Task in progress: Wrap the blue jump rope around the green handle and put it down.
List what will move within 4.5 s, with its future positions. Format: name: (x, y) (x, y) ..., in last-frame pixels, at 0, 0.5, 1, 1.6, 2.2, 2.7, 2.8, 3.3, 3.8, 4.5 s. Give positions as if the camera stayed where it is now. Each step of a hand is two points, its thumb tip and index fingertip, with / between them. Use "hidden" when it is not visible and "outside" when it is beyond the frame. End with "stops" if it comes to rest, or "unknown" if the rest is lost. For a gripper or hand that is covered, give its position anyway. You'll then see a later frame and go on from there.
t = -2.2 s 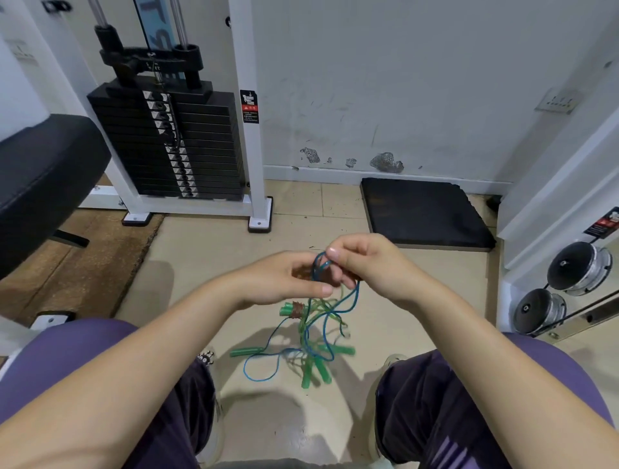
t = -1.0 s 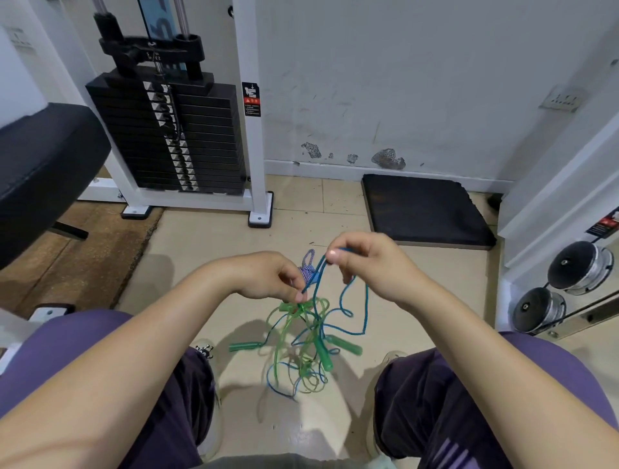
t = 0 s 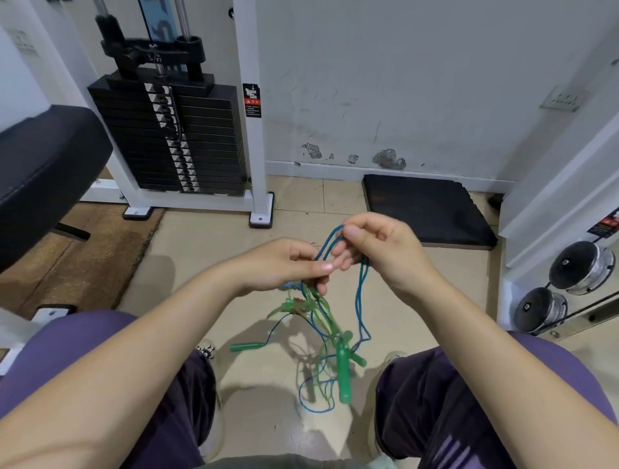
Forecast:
blue jump rope with green handles: (348, 285) (320, 291) (316, 303) (319, 254) (333, 284) (323, 281) (319, 286) (340, 271) (343, 283) (333, 256)
green jump rope: (324, 334) (257, 325) (285, 342) (280, 274) (297, 326) (272, 303) (274, 310) (269, 304) (283, 315) (303, 373)
left hand: (329, 276)/(327, 277) (322, 283)/(306, 296) (310, 298)/(309, 296) (280, 219)/(278, 228) (332, 252)/(333, 265) (320, 273)/(316, 273) (320, 279)/(317, 277) (297, 237)/(289, 248) (292, 234)/(285, 244) (326, 278)/(330, 277)
right hand: (344, 230)/(341, 236) (327, 284)/(334, 237) (323, 297)/(326, 285) (353, 237)/(353, 247) (343, 242)/(344, 240) (336, 266)/(333, 260) (337, 268)/(338, 270) (351, 238)/(360, 224) (333, 269)/(341, 278) (359, 206)/(360, 215)

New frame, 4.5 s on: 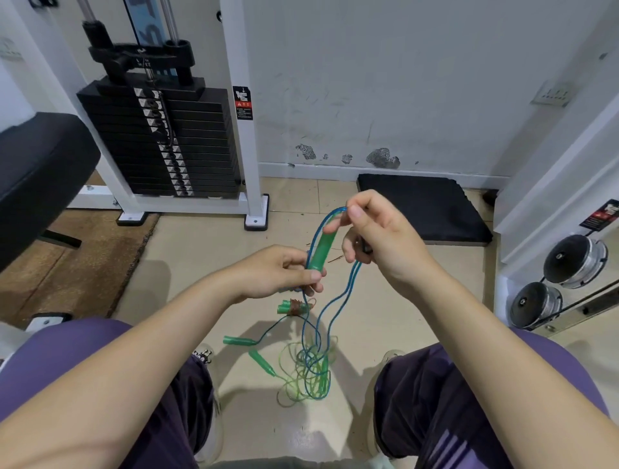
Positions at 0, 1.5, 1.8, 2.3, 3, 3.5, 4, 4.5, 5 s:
blue jump rope with green handles: (324, 256) (327, 275) (303, 270) (322, 251) (315, 273) (321, 279) (305, 267) (314, 276) (310, 266)
left hand: (319, 279)/(322, 278) (303, 241)/(313, 244) (313, 238)/(314, 251) (320, 253)/(325, 261) (303, 271)/(295, 281) (316, 282)/(310, 285) (296, 271)/(291, 271) (315, 258)/(309, 277) (312, 253)/(310, 272)
right hand: (348, 206)/(349, 215) (305, 272)/(310, 269) (305, 264)/(308, 271) (331, 246)/(336, 240) (345, 241)/(343, 250) (317, 245)/(319, 212) (328, 249)/(331, 251) (309, 263)/(314, 261) (317, 265)/(318, 264)

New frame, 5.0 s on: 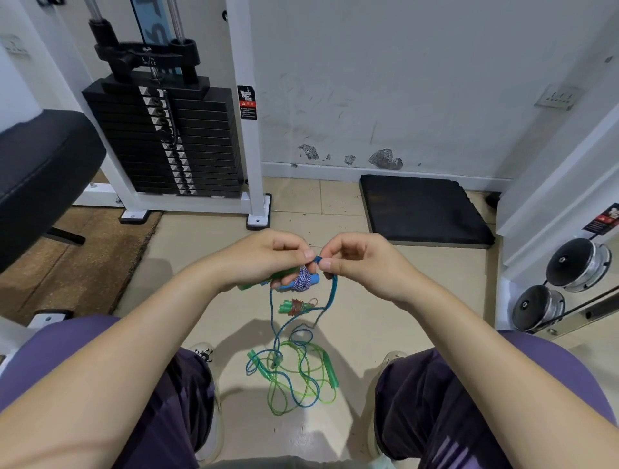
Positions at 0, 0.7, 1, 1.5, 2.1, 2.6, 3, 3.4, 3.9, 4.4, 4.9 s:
blue jump rope with green handles: (314, 266) (289, 234) (288, 263) (286, 264) (286, 270) (281, 275) (305, 260) (310, 262) (312, 258) (276, 198) (324, 288)
left hand: (317, 253)/(314, 272) (292, 221)/(287, 243) (313, 246)/(311, 264) (313, 244)/(310, 262) (315, 244)/(313, 263) (321, 266)/(318, 267) (305, 279)/(300, 270) (311, 281)/(310, 281) (320, 259)/(306, 279) (279, 196)/(280, 217) (332, 294)/(300, 304)
right hand: (321, 266)/(323, 264) (354, 217)/(357, 222) (313, 261)/(317, 249) (313, 256)/(316, 249) (323, 243)/(325, 243) (316, 253)/(315, 255) (328, 246)/(329, 254) (326, 246)/(323, 254) (336, 233)/(332, 245) (347, 235)/(347, 230) (316, 272)/(313, 268)

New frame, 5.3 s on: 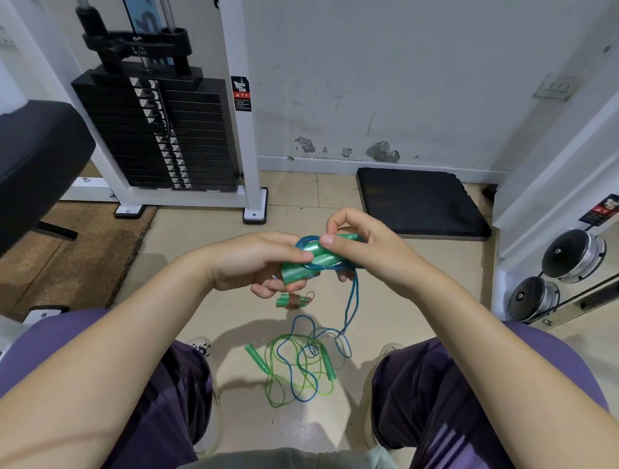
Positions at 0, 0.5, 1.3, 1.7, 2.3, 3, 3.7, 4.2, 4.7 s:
blue jump rope with green handles: (319, 257) (324, 240) (301, 209) (304, 204) (341, 261) (335, 263) (311, 196) (299, 212) (332, 259)
left hand: (314, 261)/(315, 267) (312, 241)/(312, 254) (287, 210)/(286, 219) (293, 207)/(278, 205) (323, 258)/(317, 248) (313, 267)/(311, 248) (295, 202)/(287, 204) (289, 217)/(273, 211) (316, 255)/(315, 245)
right hand: (321, 239)/(332, 240) (329, 219)/(326, 227) (325, 227)/(323, 233) (304, 250)/(307, 266) (345, 212)/(346, 227) (325, 233)/(338, 235) (324, 230)/(307, 226) (308, 237)/(318, 252) (327, 228)/(335, 242)

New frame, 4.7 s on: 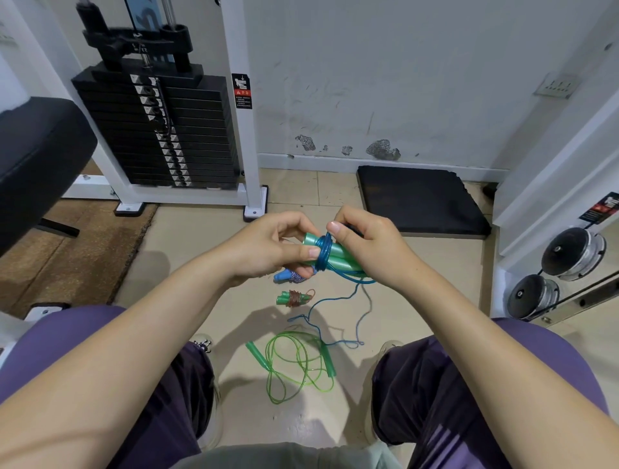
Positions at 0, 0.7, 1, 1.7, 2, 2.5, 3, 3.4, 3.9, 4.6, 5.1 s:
blue jump rope with green handles: (334, 256) (319, 269) (317, 275) (331, 260) (310, 198) (331, 272) (323, 269) (322, 241) (291, 187) (321, 267) (323, 260)
left hand: (318, 252)/(317, 243) (324, 249)/(309, 271) (329, 261)/(312, 284) (327, 263)/(313, 275) (302, 198)/(300, 226) (331, 280)/(305, 288) (327, 278)/(312, 285) (321, 245)/(310, 257) (286, 190)/(291, 216) (323, 268)/(309, 283) (339, 257)/(332, 264)
right hand: (328, 225)/(337, 239) (315, 233)/(325, 245) (311, 238)/(320, 248) (332, 214)/(327, 242) (323, 220)/(309, 232) (327, 236)/(332, 248) (317, 239)/(329, 237) (327, 220)/(324, 230) (320, 236)/(316, 248) (318, 238)/(331, 251) (319, 229)/(328, 243)

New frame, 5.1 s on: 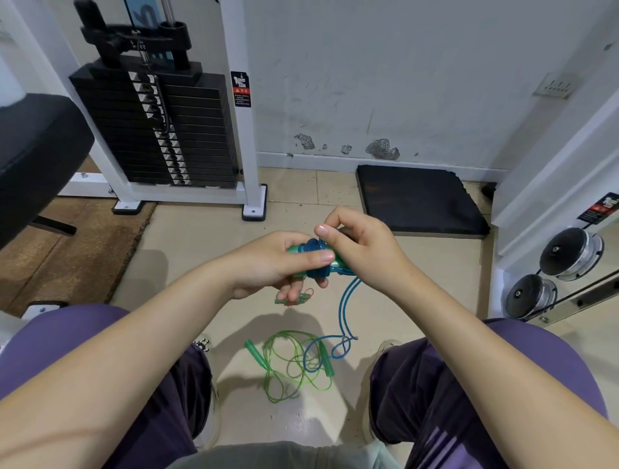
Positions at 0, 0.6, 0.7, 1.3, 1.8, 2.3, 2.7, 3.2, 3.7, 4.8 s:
blue jump rope with green handles: (321, 259) (313, 227) (313, 221) (310, 243) (311, 247) (315, 245) (309, 223) (285, 214) (315, 245) (300, 211)
left hand: (337, 256)/(330, 263) (323, 232)/(319, 224) (317, 226)/(319, 203) (311, 246)/(306, 244) (327, 256)/(333, 240) (331, 248)/(326, 234) (318, 224)/(320, 207) (293, 214)/(285, 202) (327, 254)/(328, 236) (314, 221)/(312, 198)
right hand: (318, 228)/(326, 242) (335, 210)/(321, 224) (332, 215)/(315, 220) (324, 225)/(325, 233) (320, 219)/(323, 233) (319, 219)/(334, 228) (330, 197)/(314, 222) (304, 235)/(316, 249) (323, 220)/(326, 232) (312, 219)/(308, 213)

